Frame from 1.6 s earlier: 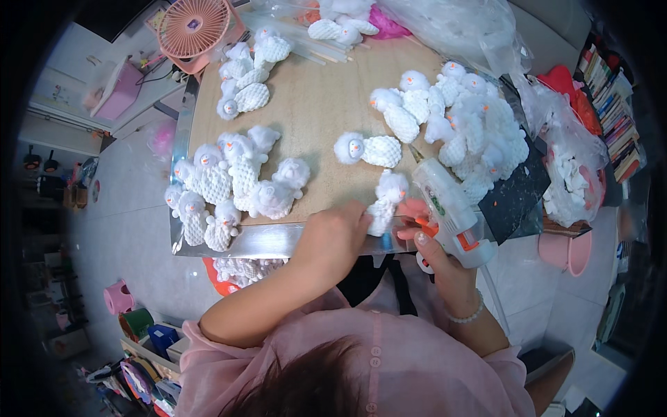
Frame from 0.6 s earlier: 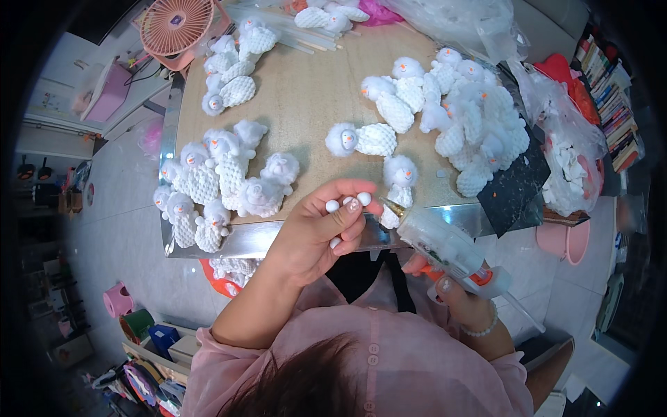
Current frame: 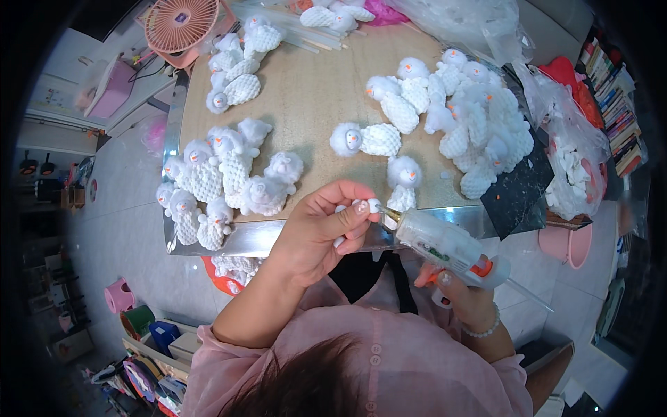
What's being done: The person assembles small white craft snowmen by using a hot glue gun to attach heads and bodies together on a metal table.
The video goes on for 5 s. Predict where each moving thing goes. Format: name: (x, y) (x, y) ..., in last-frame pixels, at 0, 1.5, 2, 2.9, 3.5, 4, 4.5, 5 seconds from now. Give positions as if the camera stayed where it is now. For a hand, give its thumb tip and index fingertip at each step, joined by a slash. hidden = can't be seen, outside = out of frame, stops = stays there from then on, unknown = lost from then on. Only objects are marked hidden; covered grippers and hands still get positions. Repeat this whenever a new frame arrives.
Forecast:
hot glue gun: (448, 247) (440, 212) (456, 212) (391, 219) (416, 221) (407, 205) (408, 194) (410, 202)
white plush snowman: (402, 188) (394, 190) (347, 216) (320, 205) (368, 183) (364, 191) stops
small white pom-poms: (354, 212) (373, 195) (312, 201) (300, 202) (332, 199) (337, 202) (355, 212) (359, 221)
left hand: (360, 205)/(370, 200) (379, 196)/(376, 183) (334, 200)/(318, 189) (307, 196)/(306, 191) (320, 189)/(322, 186) (318, 185)/(332, 185) (340, 197)/(349, 195) (357, 215)/(363, 205)
right hand: (439, 275)/(425, 245) (415, 236)/(407, 202) (431, 240)/(420, 213) (374, 252)/(362, 207) (384, 246)/(387, 217) (370, 232)/(388, 203) (364, 224)/(380, 203) (376, 225)/(395, 206)

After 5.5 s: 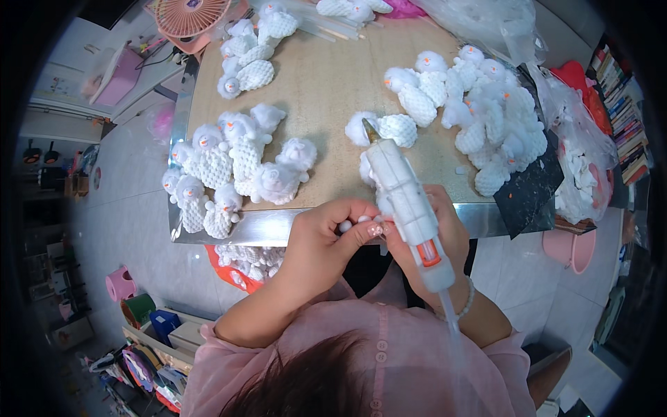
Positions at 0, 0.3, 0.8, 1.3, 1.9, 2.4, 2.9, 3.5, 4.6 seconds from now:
hot glue gun: (407, 212) (445, 190) (411, 179) (452, 235) (459, 217) (428, 171) (435, 173) (432, 177) (459, 199)
white plush snowman: (373, 175) (373, 175) (382, 188) (384, 190) (384, 190) (386, 191) (387, 189) (389, 186) (376, 179)
small white pom-poms: (361, 222) (355, 212) (368, 192) (356, 182) (353, 191) (348, 202) (355, 202) (357, 196) hidden
left hand: (376, 226)/(375, 218) (358, 209)/(362, 211) (359, 189)/(365, 198) (338, 178)/(352, 186) (337, 188)/(348, 196) (357, 195)/(358, 203) (370, 193)/(367, 201) (372, 187)/(365, 194) (353, 233)/(346, 220)
right hand: (387, 225)/(404, 203) (411, 213)/(429, 190) (401, 203)/(418, 187) (433, 269)/(425, 248) (427, 244)/(431, 212) (402, 205)/(415, 191) (402, 204)/(417, 193) (396, 202)/(413, 194) (427, 215)/(430, 202)

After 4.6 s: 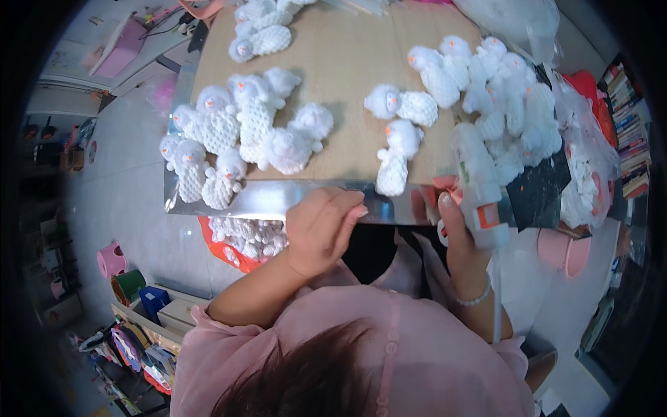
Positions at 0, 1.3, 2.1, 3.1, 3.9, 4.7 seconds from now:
hot glue gun: (476, 186) (487, 249) (474, 163) (402, 132) (463, 157) (473, 207)
white plush snowman: (397, 156) (397, 156) (397, 156) (383, 155) (394, 166) (407, 164)
small white pom-poms: hidden (388, 189) (369, 167) hidden hidden hidden
left hand: (365, 211)/(360, 196) (382, 188)/(384, 183) (364, 168)/(366, 161) (384, 162)/(394, 152) (381, 207)/(380, 188) (392, 192)/(402, 177)
right hand: (443, 198)/(447, 185) (471, 293)/(457, 238) (451, 182)/(460, 151) (405, 154)/(418, 139) (431, 180)/(446, 162) (432, 215)/(444, 199)

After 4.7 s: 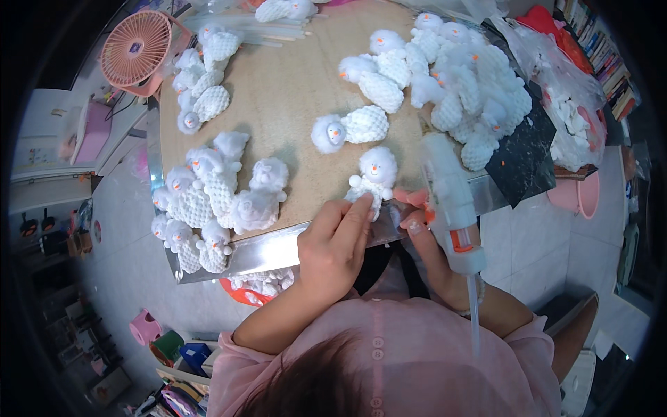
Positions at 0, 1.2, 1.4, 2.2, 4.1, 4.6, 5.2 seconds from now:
hot glue gun: (452, 203) (480, 169) (450, 134) (459, 164) (447, 147) (436, 158) (472, 180)
white plush snowman: (372, 181) (208, 169) (189, 192) stops
white plush snowman: (350, 128) (350, 128) (350, 128) (350, 128) (376, 141) (369, 144) (369, 142)
small white pom-poms: hidden hidden hidden (340, 177) (358, 145) (356, 144) (336, 205)
left hand: (366, 214)/(369, 199) (217, 217)/(203, 201) (228, 218)/(214, 200) (354, 173)/(347, 158) (354, 148)/(350, 142) (357, 150)/(348, 139) (345, 226)/(354, 191)
right hand: (411, 225)/(420, 204) (439, 199)/(432, 173) (415, 164)/(415, 134) (427, 199)/(415, 172) (434, 177)/(413, 161) (419, 188)/(405, 166) (461, 212)/(436, 188)

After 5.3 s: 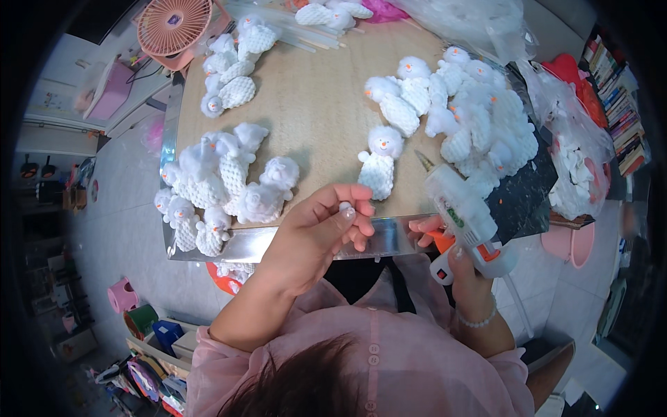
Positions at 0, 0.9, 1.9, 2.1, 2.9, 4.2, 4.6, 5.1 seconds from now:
hot glue gun: (466, 217) (449, 246) (461, 193) (463, 186) (406, 151) (495, 196) (491, 201) (502, 214)
white plush snowman: (380, 163) (380, 163) (380, 163) (380, 163) (379, 156) (237, 155) (177, 200) (178, 187)
white plush snowman: (393, 104) (393, 104) (393, 104) (393, 104) (393, 104) (393, 104) (393, 104) (380, 99)
small white pom-poms: (345, 208) (368, 190) (407, 222) (408, 213) hidden hidden hidden hidden
left hand: (355, 223)/(368, 197) (359, 190)/(366, 179) (394, 219)/(382, 213) (394, 213)/(387, 205) (386, 189)/(386, 169) (246, 209)/(237, 197) (191, 206)/(183, 199) (392, 130)/(386, 116)
right hand: (449, 249)/(432, 219) (431, 278)/(417, 258) (421, 232)/(418, 213) (421, 217)/(423, 203) (408, 173)/(419, 158) (463, 212)/(472, 190) (460, 214)/(463, 196) (470, 226)/(484, 202)

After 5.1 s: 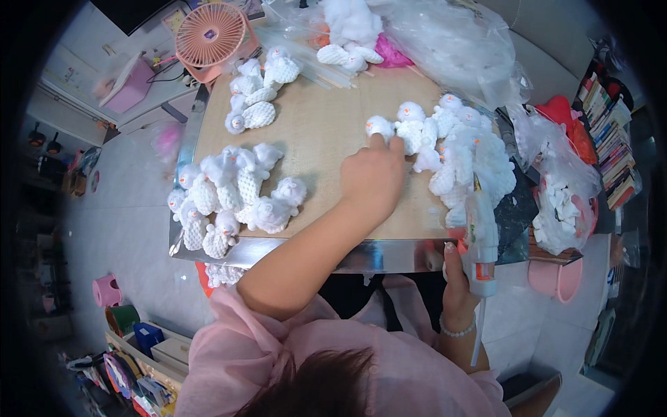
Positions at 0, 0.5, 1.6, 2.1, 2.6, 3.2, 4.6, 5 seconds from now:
hot glue gun: (480, 240) (459, 235) (525, 256) (537, 246) (538, 243) (538, 244) (534, 210) (530, 220)
white plush snowman: (384, 138) (394, 222) (386, 224) stops
large clear plastic bag of pom-poms: (459, 47) (459, 47) (473, 49) (463, 53) (463, 52) (456, 55) (462, 54) (457, 50)
left hand: (391, 165)/(387, 153) (389, 259)/(393, 236) (460, 56)/(476, 54) (451, 41)/(466, 43) (440, 72)/(451, 81) (435, 23)/(467, 15) (436, 37)/(444, 26) (426, 20)/(429, 23)
right hand: (452, 249)/(465, 229) (428, 243)/(439, 226) (495, 251)/(505, 235) (513, 243)/(517, 232) (514, 242)/(516, 235) (514, 242)/(514, 234) (505, 227)/(501, 208) (503, 237)/(500, 217)

